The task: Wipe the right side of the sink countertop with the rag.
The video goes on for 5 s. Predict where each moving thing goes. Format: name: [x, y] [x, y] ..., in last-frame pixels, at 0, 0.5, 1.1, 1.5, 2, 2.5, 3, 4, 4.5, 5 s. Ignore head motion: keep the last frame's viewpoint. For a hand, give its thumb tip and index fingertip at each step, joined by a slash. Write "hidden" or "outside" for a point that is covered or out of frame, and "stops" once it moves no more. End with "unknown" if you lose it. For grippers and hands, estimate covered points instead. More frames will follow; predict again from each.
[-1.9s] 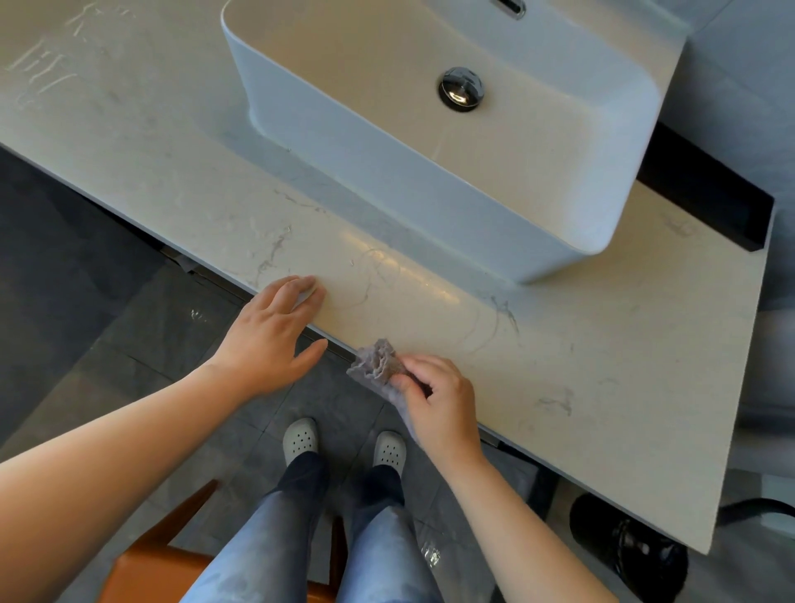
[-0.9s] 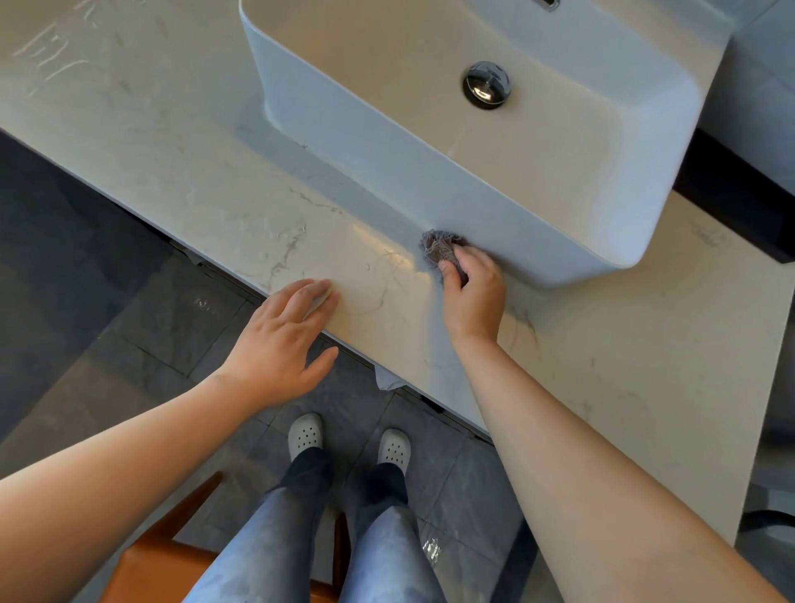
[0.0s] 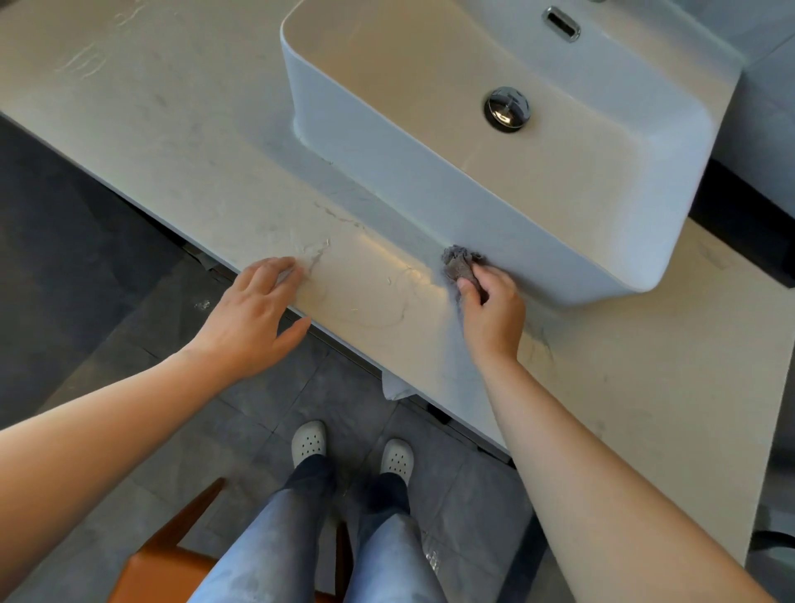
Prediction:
gray cleaning rag: [462, 267] [430, 258] [374, 335] [434, 248] [395, 237] [325, 324] [403, 225] [299, 278] [385, 208] [348, 192]
left hand: [310, 318]/[295, 270] [306, 322]/[295, 276] [303, 325]/[295, 275] [304, 325]/[297, 280] [305, 322]/[298, 276] [265, 290]/[260, 259] [242, 298]/[243, 256] [234, 296]/[241, 256] [229, 298]/[241, 254] [200, 256]/[206, 217]
right hand: [466, 281]/[474, 266] [435, 274]/[443, 255] [388, 341]/[390, 318] [437, 264]/[445, 248] [404, 255]/[409, 238] [336, 342]/[338, 319] [410, 240]/[418, 225] [306, 296]/[315, 276] [390, 221]/[395, 212] [354, 206]/[361, 190]

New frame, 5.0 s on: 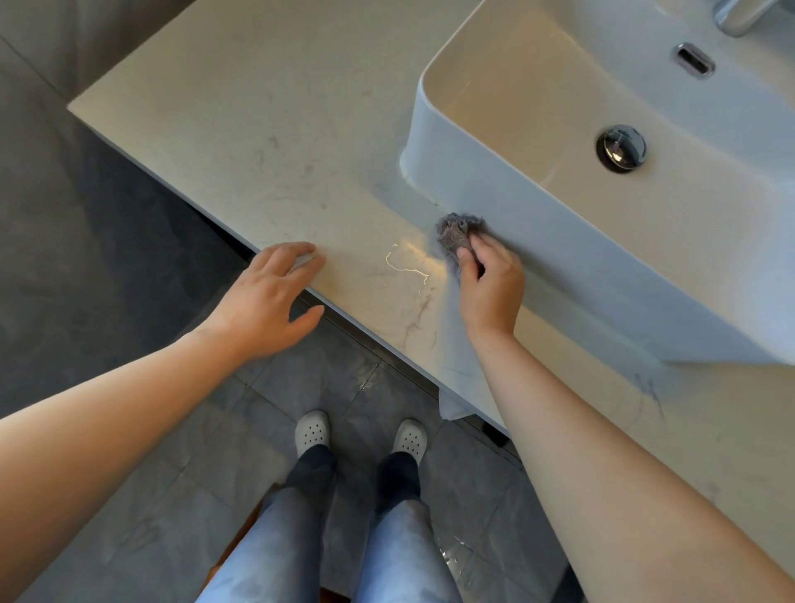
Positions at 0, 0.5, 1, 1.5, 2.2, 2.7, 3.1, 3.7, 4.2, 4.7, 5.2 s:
gray cleaning rag: [457, 236] [390, 279] [412, 291] [432, 214] [378, 236] [333, 319] [425, 228] [395, 196] [367, 203] [302, 268] [372, 217]
left hand: [322, 307]/[320, 262] [313, 305]/[319, 264] [308, 309]/[316, 265] [308, 310]/[316, 266] [291, 298]/[289, 248] [281, 282]/[284, 238] [282, 284]/[285, 238] [287, 287]/[286, 241] [287, 288]/[287, 241] [229, 256]/[244, 218] [225, 255]/[244, 213]
right hand: [463, 251]/[469, 234] [401, 300]/[407, 278] [428, 305]/[431, 286] [442, 225]/[445, 210] [391, 251]/[396, 234] [349, 321]/[344, 302] [437, 231]/[438, 217] [405, 210]/[409, 190] [379, 216]/[383, 199] [315, 282]/[321, 264] [381, 222]/[384, 201]

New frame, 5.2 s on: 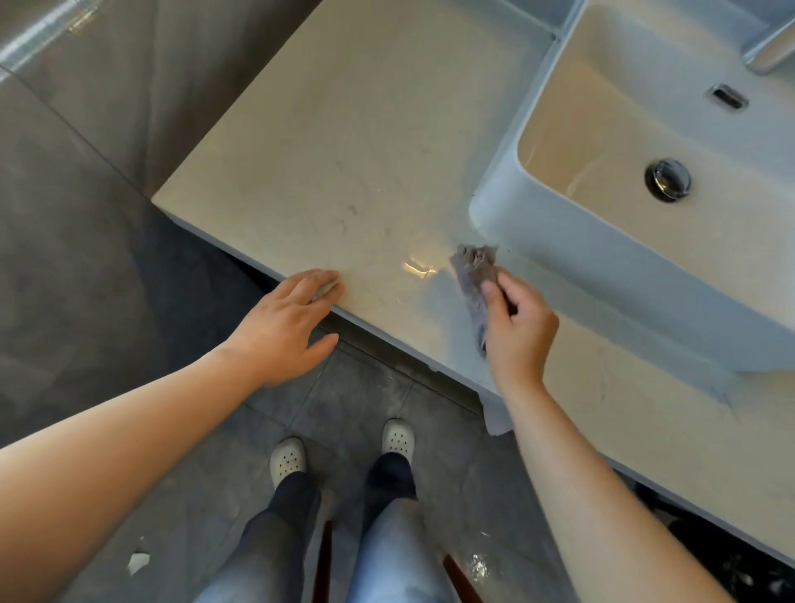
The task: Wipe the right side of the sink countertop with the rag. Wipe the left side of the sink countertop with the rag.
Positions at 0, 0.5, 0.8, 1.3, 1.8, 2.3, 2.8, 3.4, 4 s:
gray cleaning rag: [476, 280] [444, 231] [410, 277] [398, 369] [394, 391] [376, 360] [389, 315] [389, 293] [377, 176]
left hand: [339, 332]/[337, 284] [337, 335]/[336, 286] [337, 335]/[336, 288] [322, 335]/[326, 293] [362, 355]/[376, 270] [332, 301]/[327, 301] [339, 258]/[351, 228] [191, 208]/[227, 197] [326, 107]/[327, 134]
right hand: [486, 285]/[485, 264] [457, 243]/[460, 228] [424, 291]/[428, 272] [409, 353]/[399, 340] [395, 349]/[376, 353] [436, 320]/[382, 317] [389, 293]/[403, 260] [406, 180]/[396, 213] [354, 73]/[352, 94]

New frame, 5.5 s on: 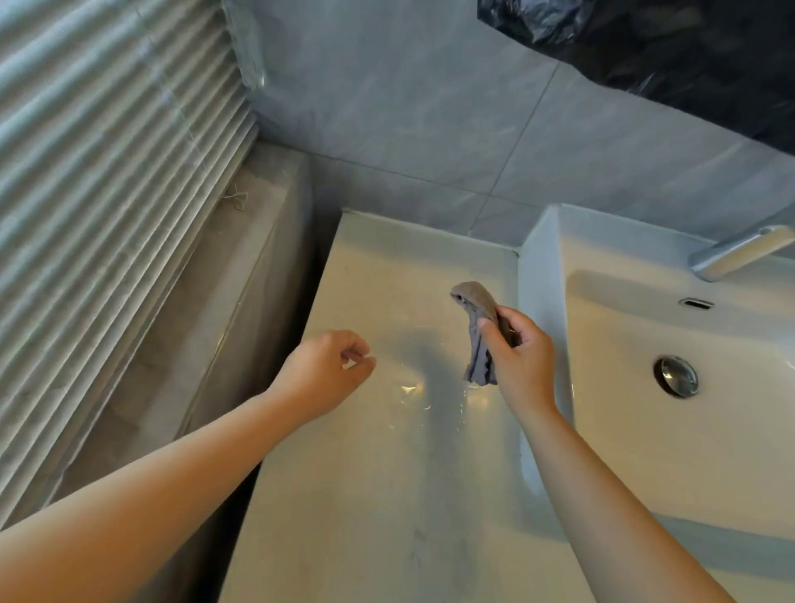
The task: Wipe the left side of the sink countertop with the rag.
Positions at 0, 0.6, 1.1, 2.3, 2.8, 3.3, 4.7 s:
gray cleaning rag: [479, 327] [496, 260] [491, 260] [494, 240] [438, 254] [453, 242] [415, 236]
left hand: [373, 357]/[370, 352] [369, 320]/[367, 304] stops
right hand: [482, 320]/[482, 312] [506, 265]/[505, 267] [493, 267]/[493, 266] [500, 244]/[496, 254] [447, 263]/[442, 257] [461, 241]/[453, 238] [424, 236]/[419, 230]

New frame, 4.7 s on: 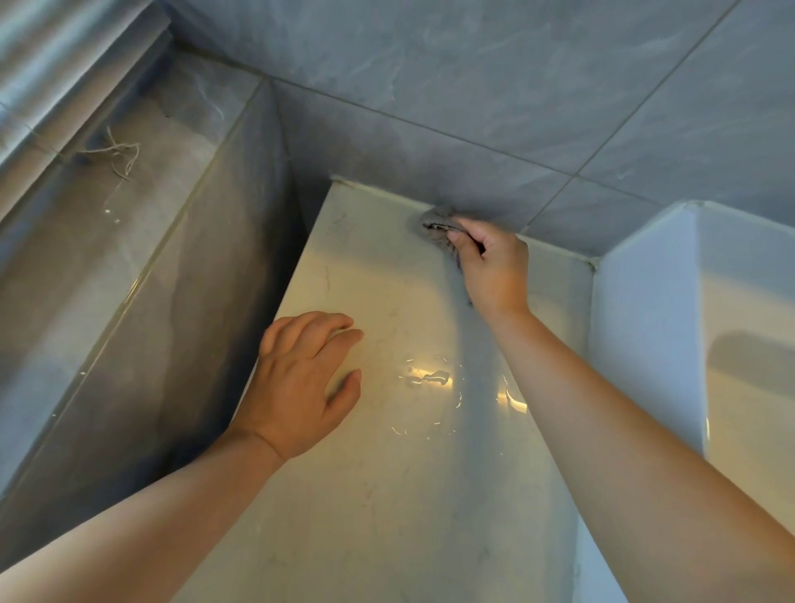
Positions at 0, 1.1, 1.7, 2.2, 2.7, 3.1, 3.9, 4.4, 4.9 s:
gray cleaning rag: [440, 230] [383, 219] [339, 202] [311, 210] [276, 289] [301, 280] [344, 278] [317, 354] [403, 287]
left hand: [354, 372]/[357, 340] [289, 362]/[284, 342] [287, 363]/[281, 343] [287, 362]/[281, 340] [283, 380]/[279, 367] [269, 411]/[266, 388] [270, 411]/[262, 390] [268, 412]/[260, 388] [277, 407]/[258, 393]
right hand: [453, 233]/[446, 220] [398, 220]/[390, 208] [354, 198]/[350, 188] [323, 211]/[315, 201] [294, 290]/[285, 278] [320, 278]/[304, 268] [363, 281]/[349, 267] [340, 359]/[323, 342] [422, 289]/[411, 276]

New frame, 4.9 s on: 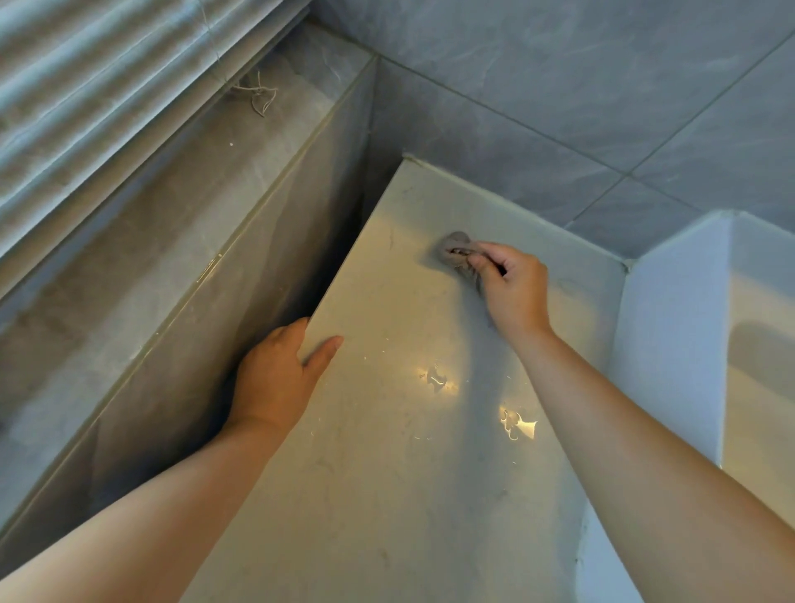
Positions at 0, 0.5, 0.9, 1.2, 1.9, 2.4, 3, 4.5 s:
gray cleaning rag: [458, 254] [420, 334] [530, 278] [502, 303] [569, 328] [505, 384] [585, 393] [527, 477]
left hand: [339, 336]/[315, 328] [331, 344]/[310, 309] [388, 401]/[372, 358] stops
right hand: [477, 257]/[467, 245] [445, 343]/[433, 324] [545, 285]/[540, 270] [519, 312]/[511, 293] [581, 339]/[577, 322] [520, 404]/[520, 376] [597, 411]/[598, 394] [547, 468]/[547, 443]

